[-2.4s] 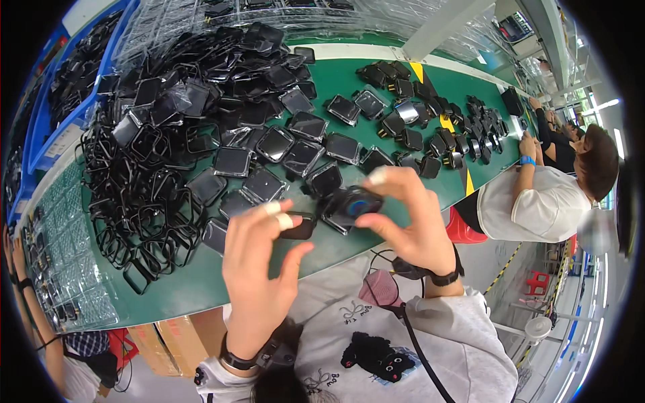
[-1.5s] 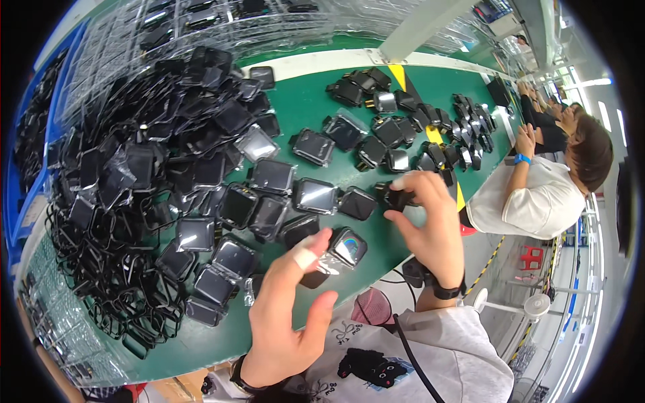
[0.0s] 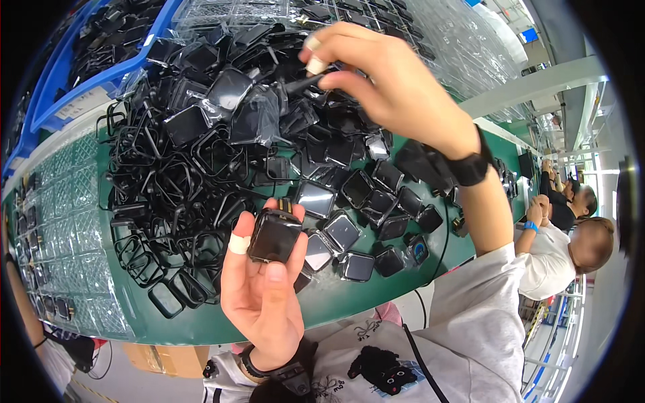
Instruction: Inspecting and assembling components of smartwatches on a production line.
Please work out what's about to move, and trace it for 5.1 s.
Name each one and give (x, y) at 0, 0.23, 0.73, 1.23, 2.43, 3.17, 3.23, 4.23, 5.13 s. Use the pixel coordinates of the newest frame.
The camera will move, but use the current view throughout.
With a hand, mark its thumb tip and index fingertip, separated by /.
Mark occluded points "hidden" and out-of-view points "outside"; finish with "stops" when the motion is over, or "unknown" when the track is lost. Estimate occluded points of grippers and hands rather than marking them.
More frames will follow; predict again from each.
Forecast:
black smartwatch body: (274, 236) (285, 228) (342, 252) (293, 226) (374, 257) (386, 257) (384, 258) (411, 314) (380, 284)
black watch bezel frame: (305, 83) (353, 102) (344, 245) (298, 224) (386, 259) hidden hidden hidden hidden
dark watch screen cover: hidden hidden hidden (358, 113) (397, 291) (396, 257) (390, 260) hidden hidden
left hand: (272, 264)/(241, 209) (290, 259)/(254, 198) (344, 268)/(314, 214) (302, 249)/(271, 198) (396, 306)/(358, 220) (394, 283)/(384, 225) (396, 281)/(385, 225) (387, 354)/(399, 286) (373, 277)/(374, 259)
right hand: (324, 77)/(322, 68) (369, 85)/(358, 75) (356, 240)/(352, 215) (373, 111)/(369, 92) (409, 278)/(416, 287) (405, 264)/(408, 244) (404, 266)/(407, 247) (422, 310)/(440, 312) (402, 295)/(409, 263)

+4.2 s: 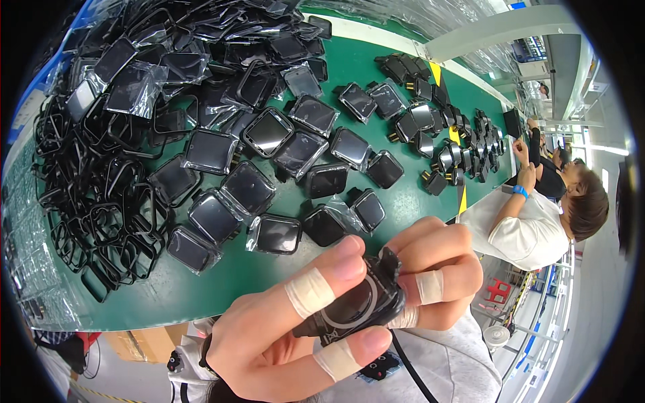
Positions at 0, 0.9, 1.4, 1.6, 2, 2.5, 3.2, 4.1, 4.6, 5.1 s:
black smartwatch body: (353, 300) (308, 260) (330, 276) (360, 274) (336, 270) (412, 130) hidden hidden hidden (425, 114)
black smartwatch body: (324, 226) (324, 226) (324, 226) (324, 226) (324, 226) (303, 247) (231, 220) (208, 189) (214, 189) (236, 227)
dark watch screen cover: hidden hidden hidden hidden hidden hidden hidden hidden (272, 72) (236, 226)
left hand: (314, 355)/(317, 266) (292, 250)/(283, 225) (320, 269)/(311, 256) (339, 271)/(343, 252) (308, 275)/(311, 253) (295, 260)/(278, 240) (251, 249)/(223, 179) (213, 226)/(192, 162) (215, 227)/(198, 160) (245, 252)/(229, 184)
right hand: (363, 298)/(387, 306) (327, 278)/(331, 231) (338, 280)/(344, 254) (354, 280)/(369, 249) (338, 292)/(353, 252) (400, 151)/(421, 116) (290, 99)/(274, 84) (294, 81)/(293, 65) (307, 106)/(300, 94) (274, 243)/(238, 187)

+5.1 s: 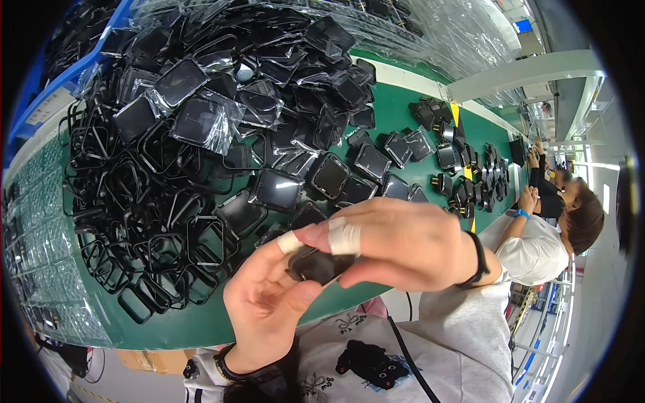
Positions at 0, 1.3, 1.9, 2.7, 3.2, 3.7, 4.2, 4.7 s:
black smartwatch body: (319, 264) (354, 257) (366, 266) (373, 297) (391, 277) (409, 292) (424, 234) hidden
dark watch screen cover: (322, 264) (380, 288) (370, 266) hidden hidden hidden hidden hidden
left hand: (320, 283)/(301, 223) (347, 283)/(333, 223) (367, 294)/(358, 229) (371, 295)/(365, 285) (376, 282)/(377, 251) (391, 306)/(398, 309) (405, 275)/(411, 257) (399, 276)/(364, 204)
right hand: (348, 276)/(332, 235) (394, 296)/(403, 273) (376, 268)/(380, 242) (373, 310)/(388, 282) (387, 293)/(403, 266) (407, 286)/(417, 281) (440, 221)/(443, 208) (431, 224)/(434, 182)

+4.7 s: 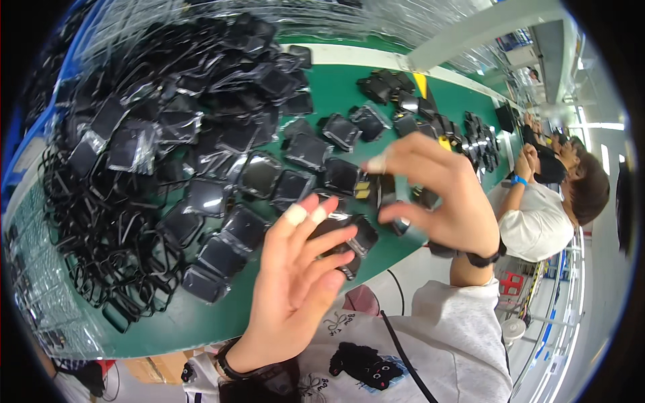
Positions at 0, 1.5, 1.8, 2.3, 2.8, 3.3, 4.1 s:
black smartwatch body: hidden (197, 267) (180, 272) (133, 274) (188, 264) (234, 272) (263, 255)
dark watch screen cover: hidden hidden hidden (135, 138) (244, 295) (279, 295) (284, 290)
left hand: (343, 275)/(298, 199) (211, 294)/(178, 239) (184, 303)/(164, 241) (129, 298)/(112, 248) (205, 301)/(153, 236) (258, 308)/(194, 244) (265, 285)/(238, 232)
right hand: (389, 209)/(381, 161) (232, 258)/(212, 248) (209, 263)/(187, 246) (157, 124)/(125, 113) (272, 283)/(253, 294) (319, 304)/(320, 312) (324, 304)/(323, 305)

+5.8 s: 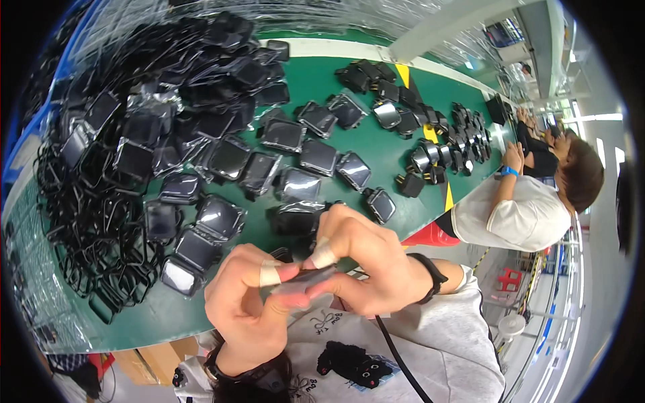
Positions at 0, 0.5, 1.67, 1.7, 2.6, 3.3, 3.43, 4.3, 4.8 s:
black smartwatch body: (305, 282) (385, 108) hidden hidden (409, 126) stops
black smartwatch body: hidden hidden (106, 252) (106, 252) (178, 276) (150, 248) (164, 252) (215, 258) (234, 267)
dark watch screen cover: hidden hidden hidden hidden hidden (219, 271) (226, 273) (271, 297) (235, 266)
left hand: (308, 287)/(294, 273) (287, 251)/(286, 226) (103, 274)/(91, 234) (105, 273)/(94, 232) (186, 294)/(164, 237) (165, 290)/(126, 213) (192, 296)/(133, 212) (240, 296)/(179, 212) (259, 293)/(210, 217)
right hand: (314, 291)/(316, 264) (381, 132)/(381, 99) (142, 165)/(119, 166) (142, 166)/(119, 167) (202, 226)/(165, 203) (250, 271)/(240, 278) (255, 265)/(245, 274) (293, 289)/(306, 289) (261, 265)/(234, 240)

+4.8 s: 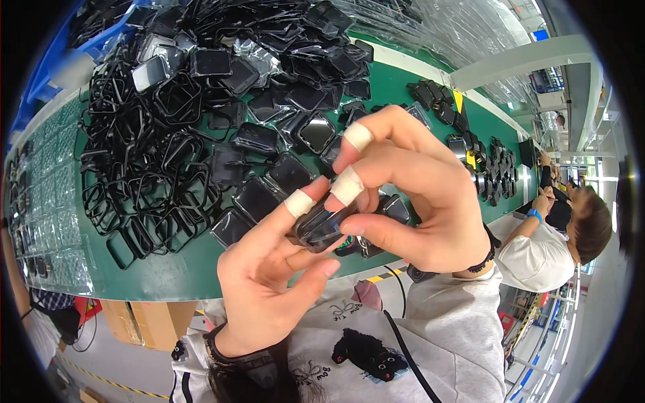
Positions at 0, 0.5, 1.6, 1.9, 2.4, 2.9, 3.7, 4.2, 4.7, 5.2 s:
black smartwatch body: (321, 226) (302, 226) (333, 228) (334, 231) (343, 247) (346, 270) hidden hidden hidden hidden
left hand: (329, 258)/(304, 175) (311, 247)/(290, 186) (332, 252)/(302, 201) (324, 245)/(267, 187) (325, 251)/(308, 246) (337, 271)/(312, 268) (386, 247)/(386, 203) (400, 250)/(390, 194) (385, 234)/(377, 192) (395, 233)/(362, 206)
right hand: (351, 227)/(342, 197) (323, 245)/(314, 205) (331, 249)/(343, 212) (339, 251)/(348, 217) (337, 260)/(346, 224) (349, 291)/(352, 266) (405, 222)/(422, 193) (370, 228)/(385, 205) (381, 218)/(397, 197) (393, 192)/(404, 168)

